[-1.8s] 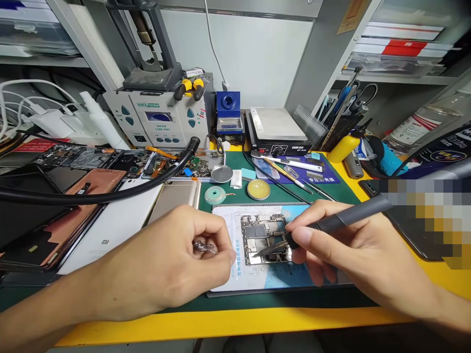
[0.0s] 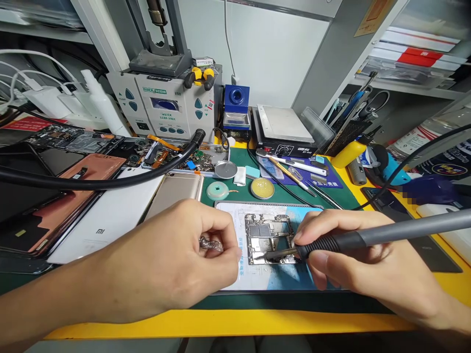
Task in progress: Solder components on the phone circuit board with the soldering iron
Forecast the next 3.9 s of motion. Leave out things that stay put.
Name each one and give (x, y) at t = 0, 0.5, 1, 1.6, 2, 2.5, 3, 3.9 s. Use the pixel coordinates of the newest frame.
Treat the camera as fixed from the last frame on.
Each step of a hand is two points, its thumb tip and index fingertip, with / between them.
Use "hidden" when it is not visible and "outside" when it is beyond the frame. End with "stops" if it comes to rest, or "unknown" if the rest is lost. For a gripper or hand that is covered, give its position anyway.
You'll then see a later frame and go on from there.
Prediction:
right hand: (294, 259)/(298, 251) (293, 261)/(297, 254) (295, 262)/(293, 256) (298, 260)/(291, 256) (297, 256)/(293, 253) (296, 258)/(291, 254) (297, 260)/(289, 256) (293, 263)/(286, 259)

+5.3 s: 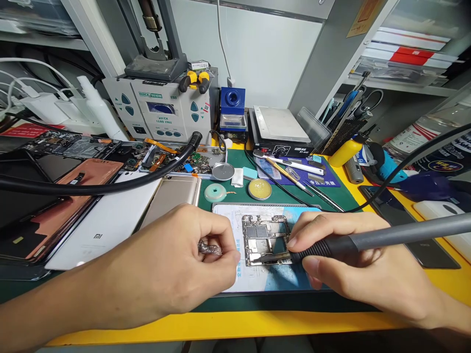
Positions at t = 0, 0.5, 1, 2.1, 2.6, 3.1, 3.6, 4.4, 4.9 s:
gray soldering iron: (361, 241) (362, 225) (361, 228) (358, 231) (355, 233) (354, 233) stops
left hand: (249, 265)/(229, 259) (231, 273)/(212, 278) (225, 272)/(211, 280) (226, 283)/(213, 282) (229, 278)/(215, 278) (231, 279)/(216, 279) (230, 277)/(217, 279) (232, 279)/(218, 281) (228, 274)/(216, 279)
right hand: (293, 265)/(283, 260) (287, 253)/(296, 242) (286, 258)/(295, 247) (268, 253)/(299, 253) (259, 247)/(308, 259) (255, 242)/(305, 258) (254, 243)/(303, 261) stops

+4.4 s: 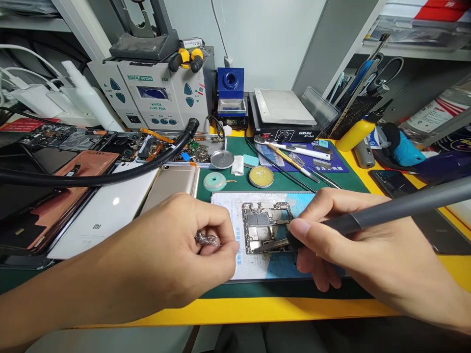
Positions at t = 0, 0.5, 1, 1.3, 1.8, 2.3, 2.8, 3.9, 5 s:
gray soldering iron: (363, 219) (363, 218) (363, 218) (362, 218) (362, 218) (363, 220) (363, 225) (367, 224) (373, 237)
right hand: (253, 232)/(306, 250) (251, 230)/(304, 249) (252, 231)/(306, 250) (252, 229)/(306, 249) (250, 233)/(304, 251) (251, 232)/(305, 250) (253, 236)/(305, 253) (254, 240)/(306, 252) (275, 235)/(302, 258)

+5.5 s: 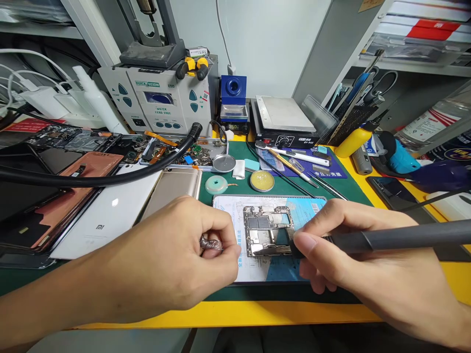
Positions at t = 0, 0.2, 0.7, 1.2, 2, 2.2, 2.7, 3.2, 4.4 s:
gray soldering iron: (369, 240) (369, 241) (368, 244) (369, 244) (370, 245) (375, 244) (381, 208) (398, 194) (433, 193)
left hand: (230, 267)/(212, 274) (232, 267)/(215, 273) (229, 269)/(213, 278) (230, 265)/(214, 274) (229, 264)/(211, 276) (230, 260)/(213, 273) (244, 248)/(233, 248) (235, 251)/(214, 267) (305, 226)/(271, 215)
right hand: (274, 240)/(308, 260) (272, 241)/(306, 261) (273, 243)/(304, 267) (275, 241)/(303, 264) (275, 243)/(307, 267) (273, 242)/(310, 263) (277, 217)/(323, 230) (301, 201)/(331, 214) (314, 165)/(313, 154)

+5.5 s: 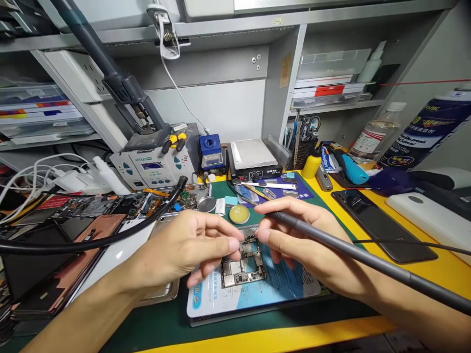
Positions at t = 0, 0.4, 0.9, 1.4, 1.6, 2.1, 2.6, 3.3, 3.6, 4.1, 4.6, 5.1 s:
gray soldering iron: (324, 238) (334, 208) (309, 187) (297, 186) (292, 189) (284, 192) (285, 194) (290, 196) stops
small coil of solder wire: hidden hidden hidden hidden hidden (209, 245) (209, 246) (209, 248) (208, 250) (206, 250) (209, 251) (208, 258)
left hand: (257, 252)/(239, 250) (240, 243)/(217, 245) (226, 234)/(216, 246) (225, 233)/(215, 253) (228, 236)/(210, 260) (232, 261)/(217, 271) (229, 260)/(214, 269) (225, 266)/(210, 273) (224, 262)/(211, 277) (224, 255)/(209, 275) (226, 258)/(215, 275) (222, 268)/(212, 282)
right hand: (244, 242)/(251, 216) (264, 195)/(266, 190) (263, 188)/(280, 202) (249, 200)/(281, 216) (252, 205)/(280, 219) (251, 214)/(274, 217) (250, 225)/(278, 229) (246, 227)/(275, 233) (248, 225)/(275, 231) (247, 224)/(277, 231) (246, 224)/(276, 231) (245, 235)/(273, 235)

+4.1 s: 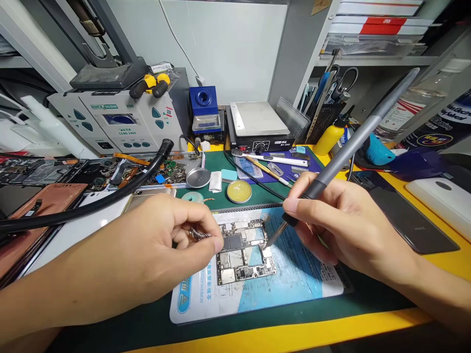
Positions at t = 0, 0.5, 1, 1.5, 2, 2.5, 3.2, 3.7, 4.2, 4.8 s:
gray soldering iron: (332, 170) (332, 171) (331, 175) (333, 180) (334, 179) (335, 178) (335, 179) (336, 179) (336, 180) (340, 186)
small coil of solder wire: (198, 234) (201, 238) (200, 246) (199, 250) (201, 251) (205, 257) (206, 258) (207, 262) (208, 262) (209, 268)
left hand: (222, 242)/(201, 262) (225, 249)/(210, 267) (218, 260)/(205, 276) (208, 255)/(201, 281) (212, 259)/(204, 281) (210, 258)/(212, 289) (212, 251)/(211, 285) (213, 257)/(214, 291) (212, 255)/(212, 289) (216, 251)/(210, 292)
right hand: (259, 209)/(299, 220) (257, 208)/(297, 218) (255, 223)/(294, 225) (258, 233)/(292, 227) (262, 240)/(293, 228) (265, 234)/(294, 228) (264, 231)/(292, 227) (263, 233)/(292, 225) (264, 234)/(295, 228) (261, 244)/(295, 233)

